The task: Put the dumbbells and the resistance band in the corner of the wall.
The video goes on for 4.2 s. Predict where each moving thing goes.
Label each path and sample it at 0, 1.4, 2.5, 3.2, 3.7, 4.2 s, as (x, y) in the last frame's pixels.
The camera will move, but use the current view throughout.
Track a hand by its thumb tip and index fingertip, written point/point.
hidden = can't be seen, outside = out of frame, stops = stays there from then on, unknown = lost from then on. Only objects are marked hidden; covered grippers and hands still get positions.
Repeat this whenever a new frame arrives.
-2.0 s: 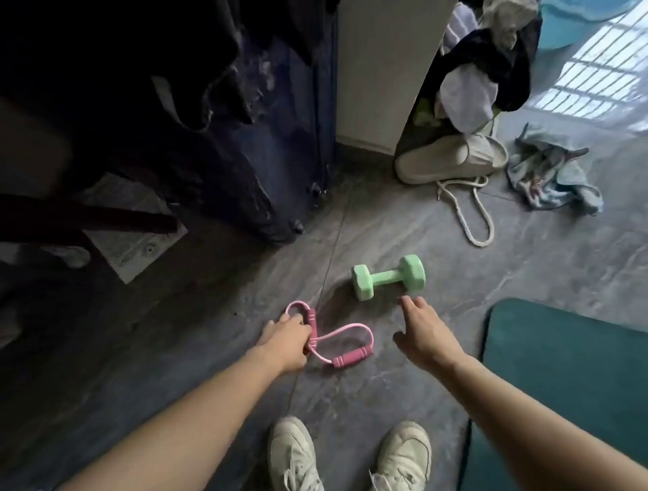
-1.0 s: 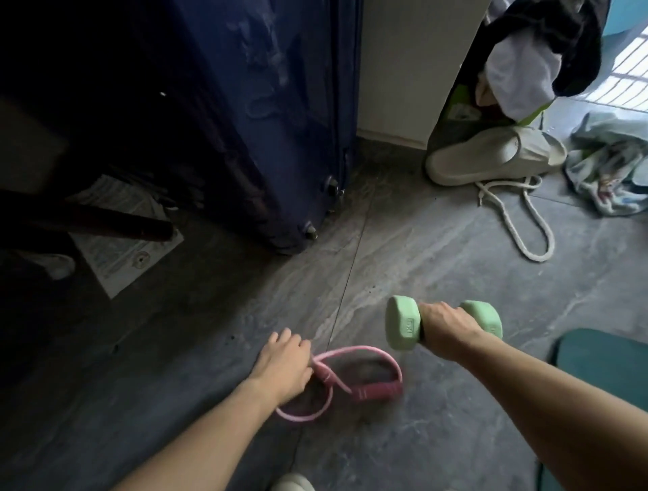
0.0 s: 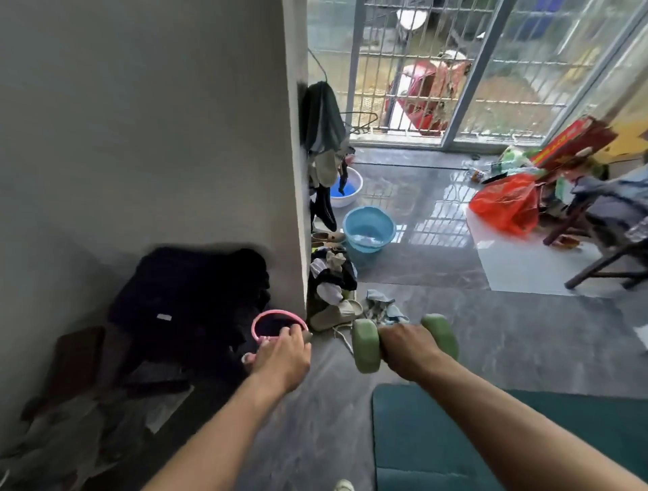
light green dumbbell: (405, 342) outside hidden hidden hidden hidden
pink resistance band: (275, 336) (544, 490) outside outside outside outside
left hand: (309, 337)/(300, 333) outside/(591, 490) outside outside outside outside
right hand: (391, 341)/(381, 338) outside unknown

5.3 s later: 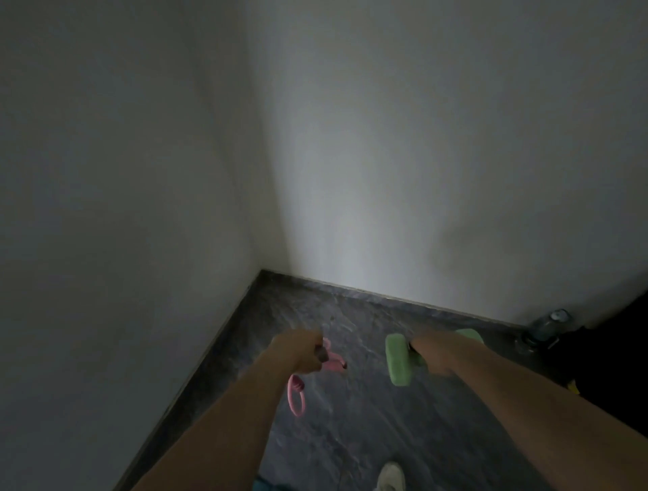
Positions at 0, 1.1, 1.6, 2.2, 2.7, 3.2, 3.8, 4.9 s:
light green dumbbell: (434, 354) (400, 272) (388, 299) (377, 305) (376, 306) (377, 304) (378, 304) (366, 283)
pink resistance band: (312, 373) (341, 267) (351, 292) (355, 290) (351, 295) (354, 288) (346, 294) (342, 275)
left hand: (320, 362)/(319, 349) (341, 267)/(340, 269) (345, 297)/(347, 295) (355, 289)/(353, 285) (346, 295)/(346, 292) (353, 298)/(356, 286) (349, 301)/(345, 294) (340, 279)/(340, 273)
right hand: (422, 355)/(416, 350) (391, 266)/(388, 271) (381, 295)/(378, 302) (373, 302)/(372, 305) (372, 302)/(372, 305) (373, 299)/(372, 302) (373, 301)/(374, 302) (359, 284)/(357, 282)

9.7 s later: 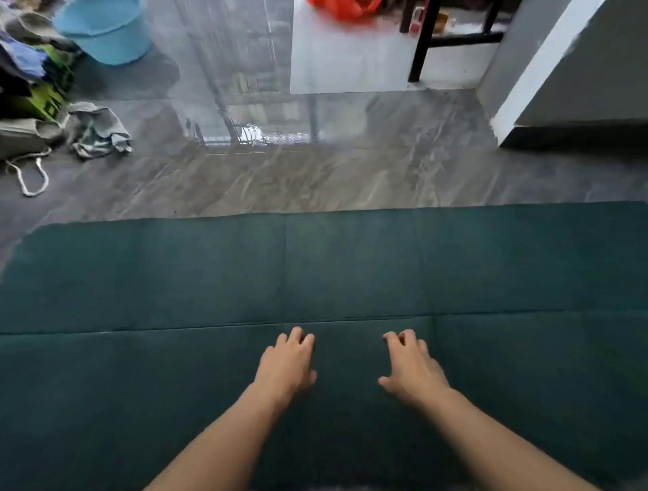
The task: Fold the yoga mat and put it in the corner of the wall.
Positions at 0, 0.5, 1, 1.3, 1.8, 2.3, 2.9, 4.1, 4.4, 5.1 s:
green yoga mat: (349, 322) (349, 322) (349, 322) (349, 322) (349, 322) (350, 305) (343, 277) (339, 256) (347, 254) (347, 254)
left hand: (310, 367)/(307, 342) (325, 392)/(325, 358) (311, 421)/(342, 388) (315, 471)/(341, 422) (305, 487)/(344, 461) (310, 423)/(313, 415) (326, 282)/(333, 276) (304, 315)/(306, 297) (306, 318)/(306, 300) (365, 320)/(370, 297)
right hand: (380, 373)/(388, 335) (378, 395)/(387, 358) (399, 385)/(391, 345) (400, 424)/(401, 364) (386, 412)/(400, 368) (373, 442)/(380, 412) (384, 304)/(384, 299) (353, 318)/(359, 302) (339, 315)/(359, 305) (417, 319)/(422, 300)

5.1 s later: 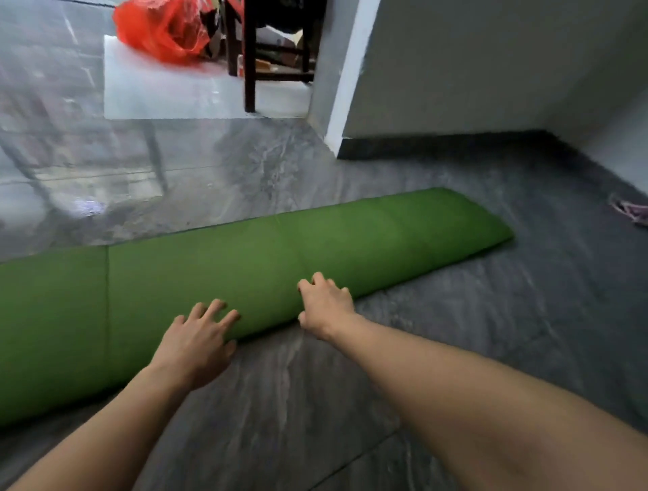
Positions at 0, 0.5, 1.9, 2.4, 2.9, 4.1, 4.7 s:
green yoga mat: (228, 283) (228, 283) (228, 283) (228, 283) (228, 283) outside outside
left hand: (241, 336)/(243, 307) (301, 303)/(304, 273) outside outside outside unknown
right hand: (304, 313)/(304, 291) (390, 298)/(397, 279) outside outside outside outside outside

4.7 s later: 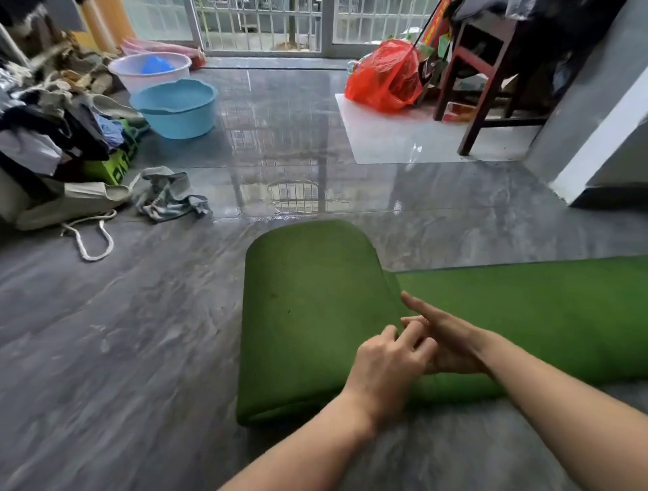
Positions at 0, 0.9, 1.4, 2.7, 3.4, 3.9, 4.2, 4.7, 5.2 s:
green yoga mat: (425, 329) (423, 329) (404, 334) (267, 342) (416, 327) (410, 335) (407, 334) stops
left hand: (406, 366)/(418, 357) (314, 393)/(319, 369) (266, 354)/(252, 346) (48, 311)/(21, 297) (461, 327)/(429, 305) (323, 372)/(325, 344) (306, 390)/(326, 350) (286, 370)/(246, 342) (293, 345)/(264, 333)
right hand: (396, 300)/(387, 339) (394, 359)/(400, 324) (354, 391)/(359, 352) (179, 436)/(179, 353) (416, 292)/(408, 310) (408, 334)/(429, 330) (402, 342)/(406, 317) (376, 365)/(387, 343) (384, 365)/(401, 330)

